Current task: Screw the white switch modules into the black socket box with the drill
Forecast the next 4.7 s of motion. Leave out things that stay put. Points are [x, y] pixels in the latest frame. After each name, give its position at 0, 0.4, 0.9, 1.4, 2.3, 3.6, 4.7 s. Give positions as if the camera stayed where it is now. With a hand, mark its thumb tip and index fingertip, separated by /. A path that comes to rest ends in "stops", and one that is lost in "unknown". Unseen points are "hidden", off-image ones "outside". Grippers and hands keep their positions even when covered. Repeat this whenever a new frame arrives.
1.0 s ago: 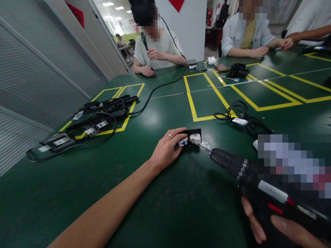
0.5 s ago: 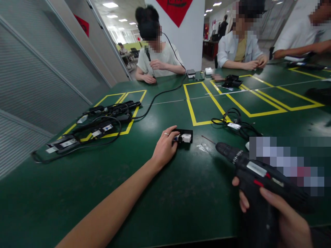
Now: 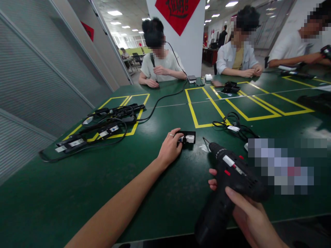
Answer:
black cordless drill: [231, 179] [227, 171] [224, 168] [227, 171] [222, 160] [223, 152] [223, 152]
small black part: hidden hidden hidden hidden hidden [144, 141] [138, 153]
left hand: [180, 142]/[185, 136] [181, 142]/[185, 136] [181, 142]/[185, 136] [181, 142]/[185, 136] [181, 142]/[185, 136] [145, 146]/[151, 138] [140, 154]/[140, 153]
right hand: [228, 186]/[222, 171] [228, 174]/[217, 172] [226, 175]/[219, 170] [233, 200]/[232, 180] [201, 204]/[195, 184] [192, 144]/[190, 136] [192, 144]/[190, 136]

